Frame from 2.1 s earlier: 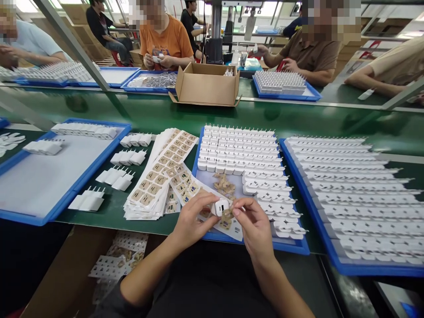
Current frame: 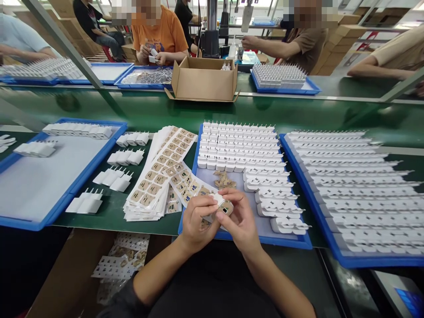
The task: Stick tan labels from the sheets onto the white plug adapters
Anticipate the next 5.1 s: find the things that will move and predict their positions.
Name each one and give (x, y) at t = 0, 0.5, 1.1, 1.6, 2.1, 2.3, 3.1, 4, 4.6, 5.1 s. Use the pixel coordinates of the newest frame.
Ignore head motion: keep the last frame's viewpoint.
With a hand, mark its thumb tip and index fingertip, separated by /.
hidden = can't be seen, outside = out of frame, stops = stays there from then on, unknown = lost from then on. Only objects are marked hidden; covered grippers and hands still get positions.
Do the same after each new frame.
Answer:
white plug adapter: (219, 204) (221, 204) (220, 208) (211, 201) (108, 199) (103, 206) (96, 212) stops
sheet of tan labels: (194, 189) (194, 189) (194, 189) (194, 189) (194, 189) (194, 189) (198, 215) (210, 204) (214, 204) (215, 206)
tan label: (226, 208) (223, 214) (223, 213) (234, 212) hidden hidden hidden hidden hidden hidden
left hand: (221, 211)/(218, 210) (221, 211)/(219, 212) (220, 213)/(218, 211) (214, 207)/(208, 194) (113, 207)/(100, 207) (107, 212)/(94, 214) (211, 215)/(213, 202) (226, 205)/(232, 203) (227, 202)/(228, 200) (226, 201)/(227, 200)
right hand: (221, 210)/(225, 201) (227, 206)/(228, 203) (229, 208)/(225, 201) (238, 208)/(236, 210) (232, 186)/(232, 178) (231, 188)/(230, 182) (229, 204)/(223, 192) (235, 213)/(228, 212) (238, 211)/(235, 215) (239, 216)/(235, 221)

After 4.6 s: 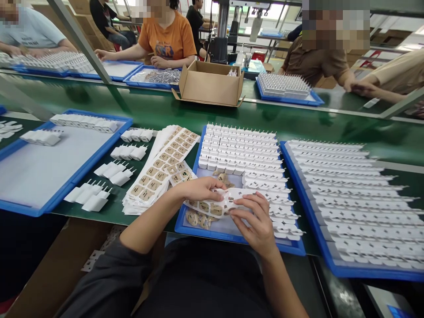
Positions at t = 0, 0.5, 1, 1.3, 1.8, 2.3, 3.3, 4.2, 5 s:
white plug adapter: (250, 183) (250, 183) (252, 183) (253, 183) (232, 203) (222, 206) (221, 211) (220, 209) (221, 207)
sheet of tan labels: (213, 201) (213, 203) (198, 191) stops
tan label: hidden hidden hidden (273, 231) (239, 227) (229, 221) (226, 212) stops
left hand: (226, 202)/(226, 200) (225, 201)/(225, 201) (251, 201)/(253, 185) (250, 192)/(253, 188) (232, 206)/(230, 189) (224, 220)/(216, 203) (222, 221)/(224, 203) (220, 219)/(221, 204) (220, 216)/(219, 210)
right hand: (235, 212)/(232, 215) (236, 217)/(232, 221) (285, 230)/(286, 233) (275, 225)/(276, 226) (249, 224)/(249, 226) (237, 216)/(234, 215) (234, 206)/(233, 205) (228, 205)/(230, 201) (219, 210)/(223, 205)

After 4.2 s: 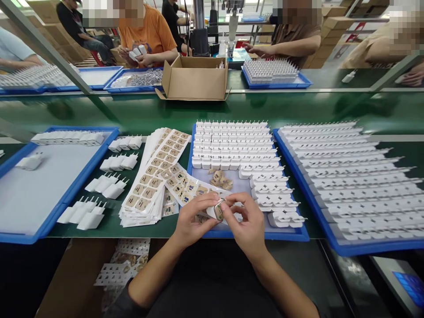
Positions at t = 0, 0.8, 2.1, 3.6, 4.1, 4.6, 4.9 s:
white plug adapter: (216, 209) (217, 207) (217, 210) (119, 212) (106, 220) stops
sheet of tan labels: (192, 190) (192, 190) (192, 190) (192, 190) (192, 190) (201, 204) (200, 201)
left hand: (219, 219)/(217, 204) (218, 216)/(215, 211) (221, 219)/(217, 214) (123, 219)/(105, 213) (111, 223)/(94, 226) (194, 195)/(197, 182) (210, 191)/(216, 187)
right hand: (224, 203)/(225, 199) (216, 210)/(219, 205) (223, 206)/(221, 204) (234, 179)/(233, 168) (226, 188)/(221, 181) (226, 196)/(218, 189) (226, 196)/(218, 190)

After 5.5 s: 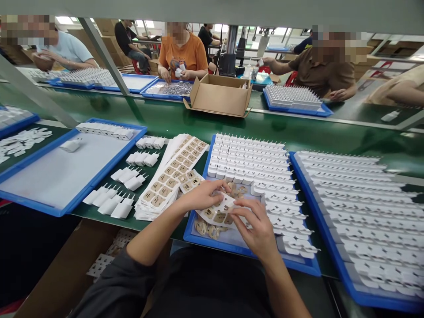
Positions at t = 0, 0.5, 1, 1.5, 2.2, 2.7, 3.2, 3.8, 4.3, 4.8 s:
white plug adapter: (258, 188) (259, 189) (247, 203) (234, 216) (236, 218) (235, 219) (233, 216) (232, 212) (233, 211) (234, 216)
tan label: hidden hidden (249, 229) (233, 232) (238, 220) (236, 221) (231, 218) (232, 217) (231, 221) (232, 223)
left hand: (222, 197)/(230, 195) (259, 196)/(262, 187) (245, 206)/(237, 188) (234, 227)/(228, 212) (234, 228)/(233, 210) (234, 229)/(232, 212) (231, 227)/(228, 212) (228, 219)/(228, 209) (230, 221)/(232, 215) (233, 227)/(233, 214)
right hand: (238, 213)/(233, 214) (258, 223)/(255, 224) (259, 228)/(258, 229) (240, 231)/(239, 234) (247, 215)/(246, 216) (244, 215)/(244, 216) (236, 215)/(241, 208) (226, 220)/(231, 208) (235, 216)/(236, 216) (239, 216)/(235, 213)

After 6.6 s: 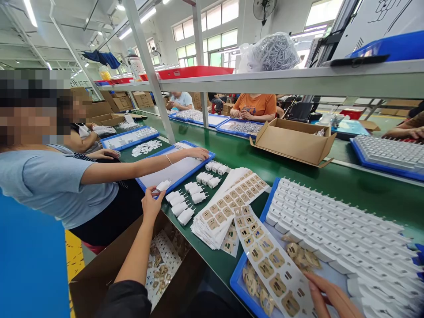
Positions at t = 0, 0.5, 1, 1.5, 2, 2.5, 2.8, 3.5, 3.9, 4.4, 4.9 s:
white plug adapter: hidden hidden hidden hidden hidden hidden hidden outside outside (315, 303) (308, 298)
sheet of tan labels: (268, 263) (268, 263) (268, 263) (268, 263) (284, 275) (287, 275) (284, 275) (277, 252) stops
tan label: hidden hidden hidden hidden hidden hidden hidden outside outside outside (316, 312)
left hand: (164, 191)/(157, 188) (163, 191)/(158, 187) (160, 190)/(155, 187) (248, 232)/(252, 222) (296, 297)/(300, 291) (298, 290)/(304, 279) (296, 289)/(303, 280) outside outside outside/(315, 289) outside/(318, 292)

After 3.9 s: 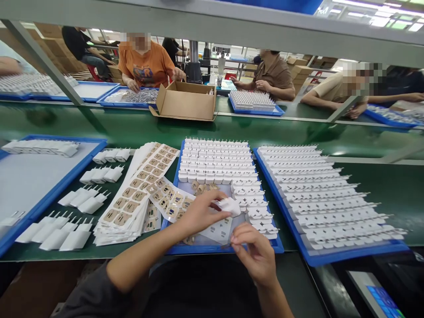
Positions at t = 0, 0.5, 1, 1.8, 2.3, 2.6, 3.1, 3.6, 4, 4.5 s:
white plug adapter: (229, 207) (205, 213) (201, 214) (199, 215) (199, 213) (199, 215) (198, 215) (198, 216) (198, 216) (196, 213)
tan label: (227, 245) (203, 229) (204, 218) (201, 216) (208, 223) (202, 216) (201, 216) (200, 217) (199, 217) (197, 213)
left hand: (231, 215)/(228, 204) (204, 225)/(207, 204) (203, 225)/(205, 205) (203, 225)/(205, 205) (201, 221)/(203, 205) (204, 225)/(207, 205) (204, 225)/(206, 205) (204, 226)/(206, 206) (204, 225)/(204, 206) (198, 222)/(197, 207)
right hand: (234, 242)/(232, 245) (208, 228)/(207, 229) (212, 211)/(210, 212) (208, 210)/(207, 211) (216, 221)/(215, 221) (208, 209)/(209, 210) (207, 209)/(208, 211) (205, 210)/(206, 211) (204, 209)/(205, 211) (193, 221)/(195, 205)

